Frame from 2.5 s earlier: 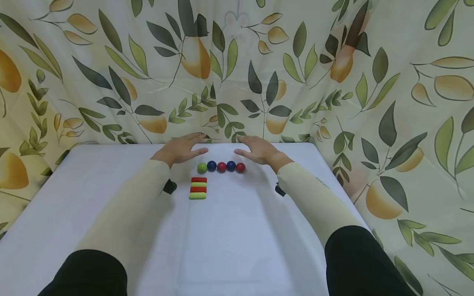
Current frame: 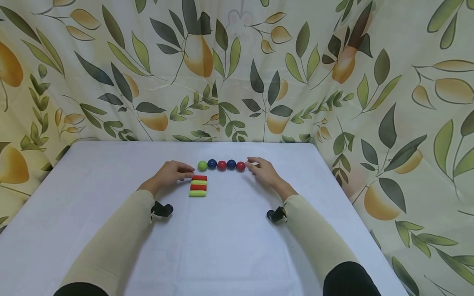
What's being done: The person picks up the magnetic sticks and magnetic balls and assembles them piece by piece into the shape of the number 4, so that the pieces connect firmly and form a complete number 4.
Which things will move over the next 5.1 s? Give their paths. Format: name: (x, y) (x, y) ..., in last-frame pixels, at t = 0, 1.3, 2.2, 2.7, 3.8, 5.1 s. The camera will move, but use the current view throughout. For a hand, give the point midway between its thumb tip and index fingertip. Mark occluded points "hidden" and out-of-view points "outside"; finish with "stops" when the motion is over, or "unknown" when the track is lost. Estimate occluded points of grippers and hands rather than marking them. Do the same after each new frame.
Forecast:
red magnetic ball: (241, 166) (241, 166) (243, 168) (246, 170) (249, 181) (251, 192)
red magnetic stick: (199, 178) (199, 178) (199, 176) (196, 174) (198, 181) (213, 200)
left hand: (203, 173) (204, 176) (203, 175) (200, 174) (201, 181) (216, 199)
right hand: (255, 161) (248, 164) (250, 166) (254, 169) (257, 180) (258, 190)

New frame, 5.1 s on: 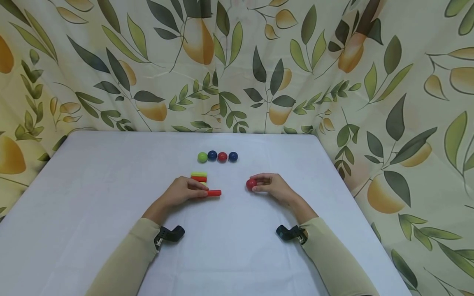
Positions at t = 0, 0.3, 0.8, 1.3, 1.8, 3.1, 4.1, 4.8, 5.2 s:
red magnetic ball: (252, 185) (252, 185) (250, 188) (248, 191) stops
red magnetic stick: (213, 193) (216, 195) (222, 195) (227, 194) (232, 195) (235, 192) (235, 191) stops
left hand: (216, 192) (219, 193) (224, 193) (230, 193) (235, 194) (238, 191) (237, 189) stops
right hand: (259, 183) (259, 184) (258, 188) (256, 190) (255, 191) stops

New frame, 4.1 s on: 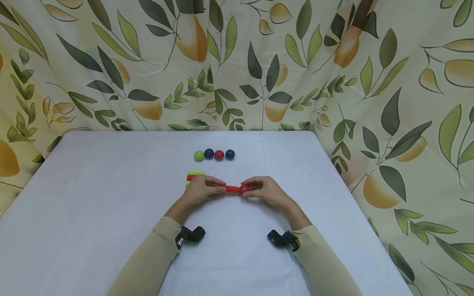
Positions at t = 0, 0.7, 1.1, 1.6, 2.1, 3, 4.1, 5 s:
red magnetic stick: (232, 189) (232, 189) (232, 185) (234, 181) (236, 178) (239, 175) stops
left hand: (234, 187) (233, 186) (232, 184) (223, 177) (208, 165) (203, 150) (206, 154) (207, 150)

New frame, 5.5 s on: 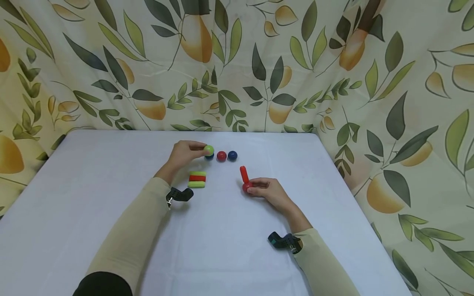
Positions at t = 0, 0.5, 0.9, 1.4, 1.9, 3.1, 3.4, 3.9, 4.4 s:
red magnetic ball: (247, 187) (248, 187) (247, 188) (247, 187) (245, 189) (240, 192) stops
green magnetic ball: (209, 150) (220, 151) (228, 152) (234, 155) (238, 158) (238, 164) (238, 164) (237, 170) (239, 170)
left hand: (217, 149) (227, 150) (235, 151) (242, 154) (246, 156) (245, 163) (245, 163) (240, 162) (220, 162)

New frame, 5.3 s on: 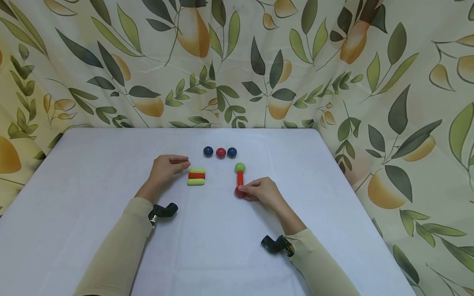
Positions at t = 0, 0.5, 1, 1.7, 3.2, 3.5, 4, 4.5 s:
lime green magnetic stick: (197, 170) (197, 170) (197, 170) (197, 170) (197, 169) (196, 167) (201, 170) (206, 175)
left hand: (198, 162) (203, 155) (208, 153) (209, 154) (203, 168) (202, 166) (206, 169) (210, 173)

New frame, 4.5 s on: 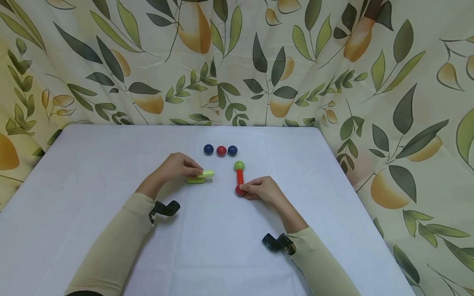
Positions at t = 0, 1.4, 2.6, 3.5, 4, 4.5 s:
lime green magnetic stick: (207, 173) (226, 188) stops
left hand: (210, 172) (232, 186) (218, 165) (213, 147) stops

